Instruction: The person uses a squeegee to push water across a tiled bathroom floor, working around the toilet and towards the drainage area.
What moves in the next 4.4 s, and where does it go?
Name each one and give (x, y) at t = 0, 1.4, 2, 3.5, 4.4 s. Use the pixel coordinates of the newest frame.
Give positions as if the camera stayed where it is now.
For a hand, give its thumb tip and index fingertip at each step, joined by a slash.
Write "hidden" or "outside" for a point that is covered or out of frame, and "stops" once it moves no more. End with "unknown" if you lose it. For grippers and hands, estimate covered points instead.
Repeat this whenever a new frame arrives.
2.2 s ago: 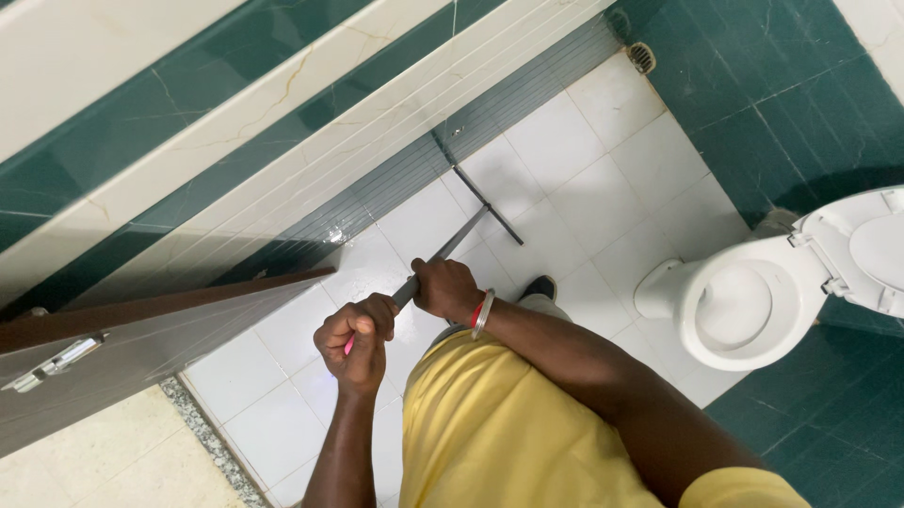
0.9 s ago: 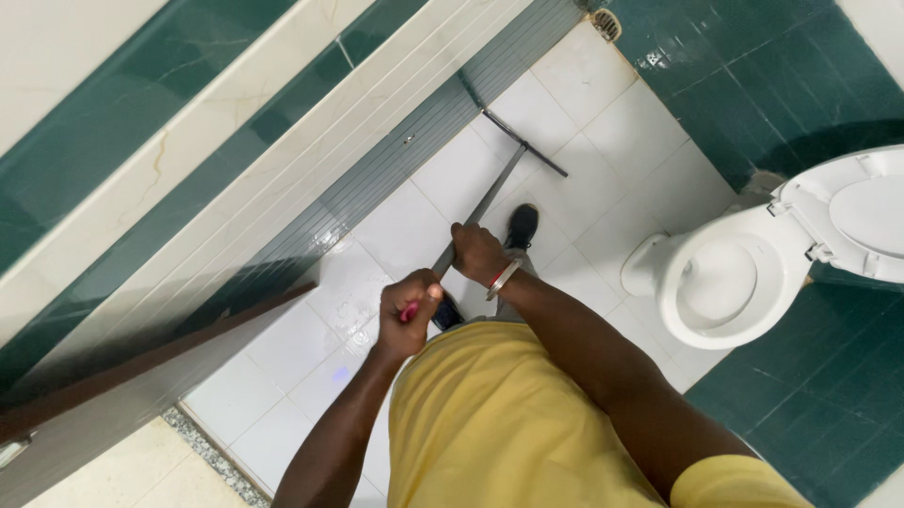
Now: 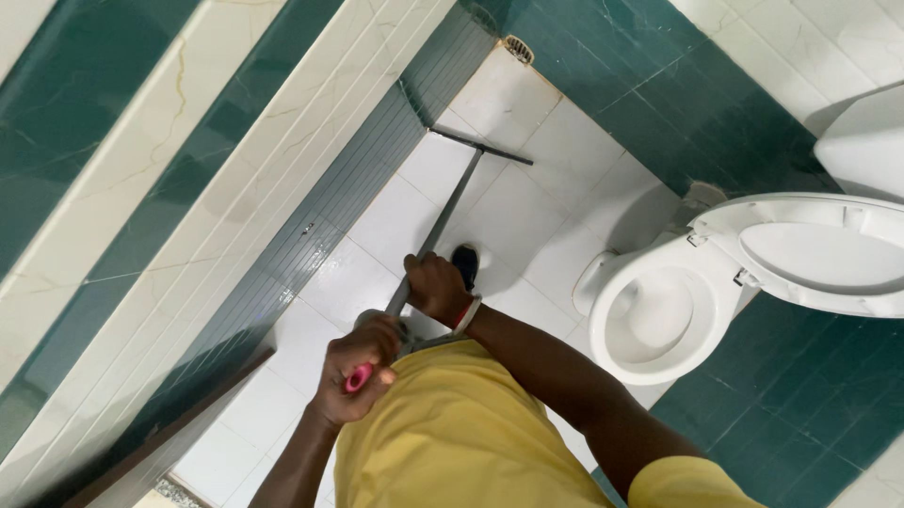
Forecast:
grey floor squeegee with pink handle tip: (442, 222) (462, 144) (493, 152) (526, 163) (490, 119)
left hand: (400, 373)/(371, 379) (431, 281)/(395, 282) (496, 293)/(454, 290) (499, 327)/(486, 306) (450, 236)/(426, 225)
right hand: (404, 287)/(413, 270) (448, 215)/(448, 201) (476, 222)/(476, 206) (485, 207)/(506, 198) (452, 155)/(472, 161)

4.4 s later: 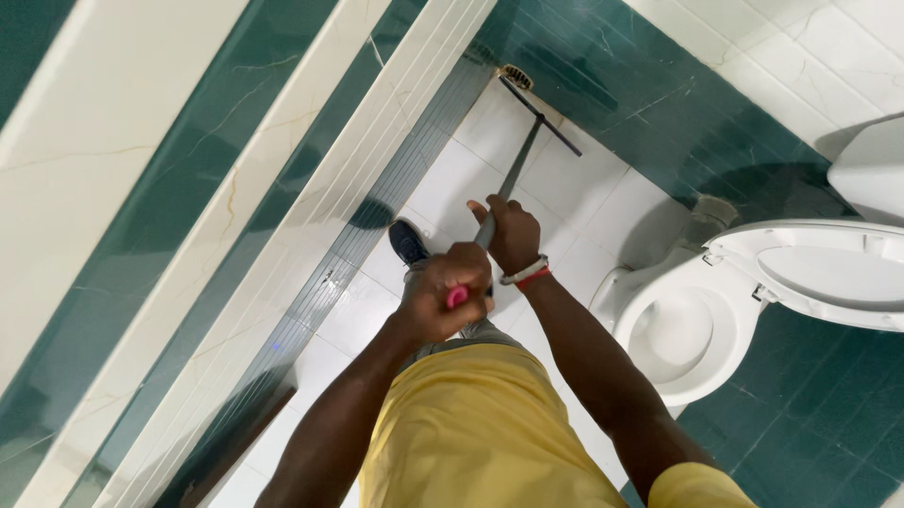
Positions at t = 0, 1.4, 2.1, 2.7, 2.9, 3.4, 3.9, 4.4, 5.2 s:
grey floor squeegee with pink handle tip: (510, 181) (509, 193) (477, 182) (486, 138) (485, 142) (492, 145) (489, 141) (488, 159) (490, 210)
left hand: (485, 308)/(462, 300) (472, 273)/(447, 280) (456, 307)/(417, 314) (459, 222)/(425, 236) (460, 254)/(426, 264) (458, 243)/(425, 256) (448, 231)/(420, 241) (457, 264)/(426, 269) (448, 321)/(425, 334)
right hand: (470, 209)/(489, 212) (480, 216)/(487, 220) (451, 224)/(460, 229) (466, 178)/(470, 177) (462, 184)/(470, 186) (465, 184)/(475, 191) (462, 184)/(465, 185) (461, 197)/(471, 204) (449, 253)/(457, 244)

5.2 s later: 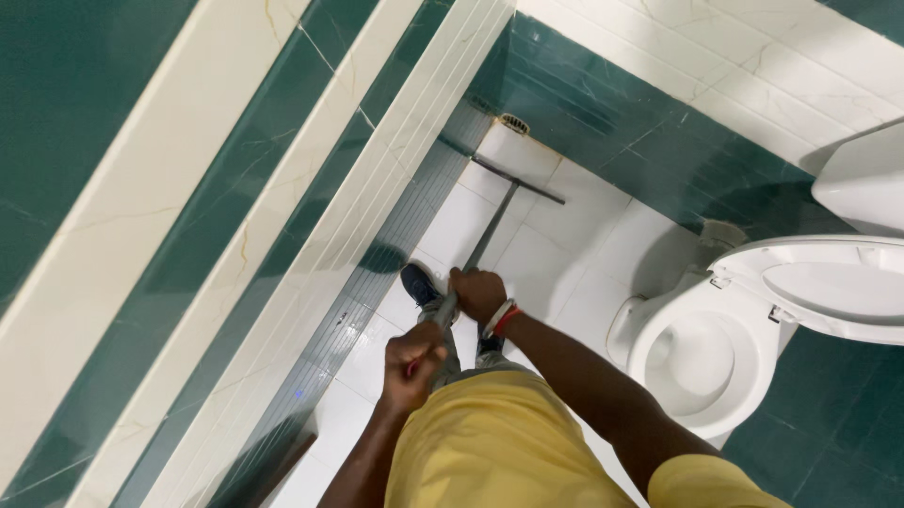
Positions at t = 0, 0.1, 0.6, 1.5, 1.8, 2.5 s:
grey floor squeegee with pink handle tip: (483, 243) (497, 224) (561, 313) (675, 295) (705, 296) (605, 238)
left hand: (444, 346)/(423, 360) (461, 318)/(452, 331) (565, 505)/(520, 482) (644, 423)/(636, 404) (706, 471)/(698, 445) (563, 361)/(532, 331)
right hand: (452, 286)/(459, 277) (464, 261)/(472, 257) (510, 337)/(525, 332) (612, 310)/(626, 309) (658, 331)/(668, 323) (537, 254)/(561, 255)

